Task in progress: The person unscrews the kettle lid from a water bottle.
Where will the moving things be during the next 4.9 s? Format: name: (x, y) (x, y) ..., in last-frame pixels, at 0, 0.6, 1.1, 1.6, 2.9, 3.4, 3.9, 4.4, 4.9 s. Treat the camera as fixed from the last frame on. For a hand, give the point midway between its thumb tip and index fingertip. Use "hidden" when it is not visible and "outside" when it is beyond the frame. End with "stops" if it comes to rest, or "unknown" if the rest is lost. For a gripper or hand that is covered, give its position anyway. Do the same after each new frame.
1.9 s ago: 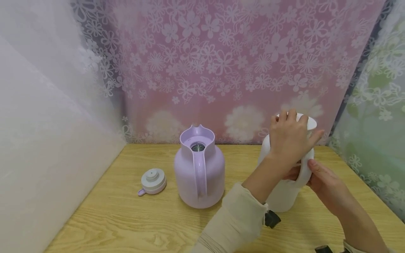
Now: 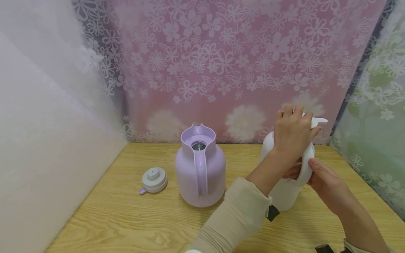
white kettle lid: (300, 122) (300, 122) (299, 122) (298, 120) (278, 123) (261, 139) (259, 157) (255, 170) (251, 180)
left hand: (317, 122) (302, 120) (301, 119) (300, 117) (280, 120) (264, 136) (260, 153) (257, 168) (254, 175)

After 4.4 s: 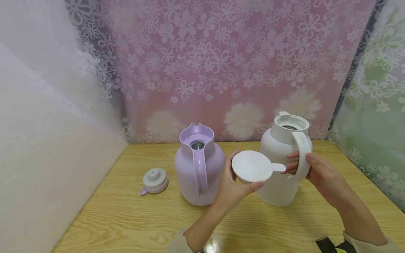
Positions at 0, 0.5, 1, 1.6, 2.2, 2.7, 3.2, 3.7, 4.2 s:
white kettle lid: (252, 167) (249, 177) (246, 182) (245, 181) (250, 198) (245, 203) stops
left hand: (255, 165) (252, 172) (252, 175) (257, 177) (259, 197) (254, 204) (254, 208) (258, 210) (260, 204)

